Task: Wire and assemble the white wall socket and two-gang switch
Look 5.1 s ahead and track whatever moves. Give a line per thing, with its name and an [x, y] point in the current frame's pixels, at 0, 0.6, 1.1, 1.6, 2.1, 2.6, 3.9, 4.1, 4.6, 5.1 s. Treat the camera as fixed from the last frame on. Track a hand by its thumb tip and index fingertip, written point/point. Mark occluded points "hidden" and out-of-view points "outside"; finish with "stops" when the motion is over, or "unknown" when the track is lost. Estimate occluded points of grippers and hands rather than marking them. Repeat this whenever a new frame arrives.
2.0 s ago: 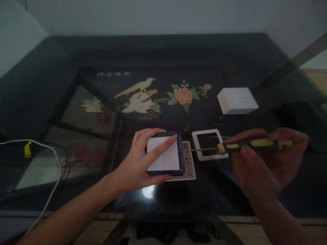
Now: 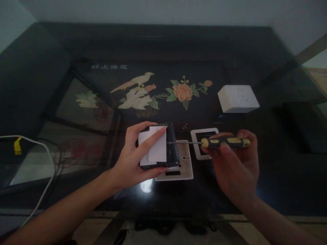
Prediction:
yellow and black screwdriver: [217, 143] [229, 135] [223, 136] [228, 138] [231, 135] [190, 117] [181, 122] [185, 121] [220, 122] [221, 121]
black two-gang switch module: [159, 146] [151, 128] [153, 132] [153, 130] [152, 133] [153, 130] [152, 130] stops
white switch rocker cover: [158, 144] [150, 125] [153, 129] [156, 122] [176, 116] stops
white switch rocker cover: [144, 147] [140, 128] [143, 135] [144, 134] [145, 133] [144, 128] [145, 131] [143, 130] [159, 107] [166, 105]
left hand: [167, 164]/[165, 127] [155, 136]/[154, 116] [156, 138]/[161, 119] [160, 126]/[164, 115] [176, 117]/[183, 104] [150, 134]/[150, 115] [152, 138]/[156, 116] [150, 136]/[156, 119] [167, 112]/[169, 96] [161, 107]/[165, 96]
right hand: [220, 143]/[237, 138] [238, 133]/[250, 127] [233, 134]/[244, 127] [237, 136]/[247, 129] [238, 133]/[248, 128] [185, 118]/[190, 114] [186, 124]/[179, 120] [191, 122]/[185, 117] [221, 128]/[219, 119] [224, 123]/[220, 119]

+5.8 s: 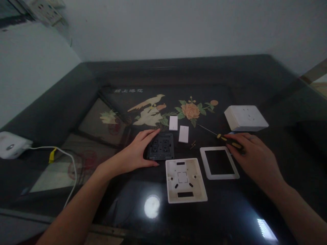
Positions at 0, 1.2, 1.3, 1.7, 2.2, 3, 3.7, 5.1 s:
black two-gang switch module: [160, 146] [183, 176] [185, 176] [186, 178] stops
left hand: [157, 164]/[160, 130] [181, 204]/[177, 142] [184, 207]/[180, 144] [183, 199]/[187, 156] [182, 201]/[186, 159] [177, 197]/[185, 160] [179, 197]/[187, 160] [182, 203]/[184, 159]
right hand: [229, 144]/[225, 136] [193, 172]/[190, 152] [196, 172]/[192, 155] [197, 199]/[190, 157] [201, 195]/[190, 162] [199, 196]/[187, 166] [200, 198]/[190, 164] [199, 198]/[191, 165]

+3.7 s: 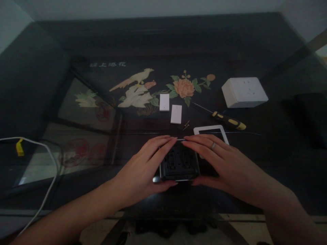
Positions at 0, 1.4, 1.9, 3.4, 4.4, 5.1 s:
black two-gang switch module: [179, 161] [179, 161] [180, 161] [177, 167] [180, 161] [180, 160]
small brass screw: [186, 127] [186, 127] [186, 127] [170, 154] [195, 157] [192, 156]
left hand: [171, 178]/[179, 141] [175, 183]/[177, 141] [176, 184]/[179, 141] [166, 153]/[167, 154] [182, 182]/[183, 143] [181, 181]/[182, 143]
right hand: [193, 177]/[183, 146] [192, 177]/[184, 147] [192, 178]/[185, 148] [172, 152]/[172, 157] [198, 157]/[196, 157] [197, 157]/[193, 158]

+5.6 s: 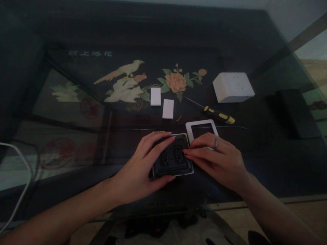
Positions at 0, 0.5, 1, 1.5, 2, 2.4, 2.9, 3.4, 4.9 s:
yellow and black screwdriver: [212, 112] [212, 112] [212, 112] [213, 111] [236, 104] [266, 136] [262, 139] [284, 162] hidden
right hand: [189, 153]/[186, 155] [187, 150]/[187, 153] [188, 150]/[187, 153] [218, 120]/[222, 105] [235, 110]/[241, 102] [282, 122]/[281, 122] [265, 136]/[269, 126] [247, 155]/[264, 154] [211, 161]/[230, 165]

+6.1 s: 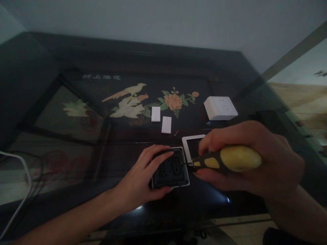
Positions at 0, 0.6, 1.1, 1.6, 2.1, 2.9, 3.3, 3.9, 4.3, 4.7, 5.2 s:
yellow and black screwdriver: [217, 161] [215, 158] [213, 155] [212, 155] [213, 159] [214, 168] [212, 164] [212, 162] [216, 162] [214, 168] [200, 165]

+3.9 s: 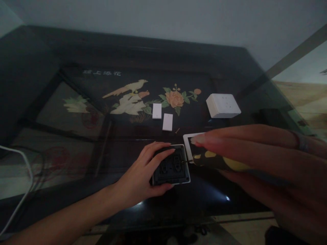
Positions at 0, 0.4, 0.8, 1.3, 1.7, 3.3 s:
yellow and black screwdriver: [217, 160] [220, 159] [218, 166] [204, 162] [216, 162] [217, 152]

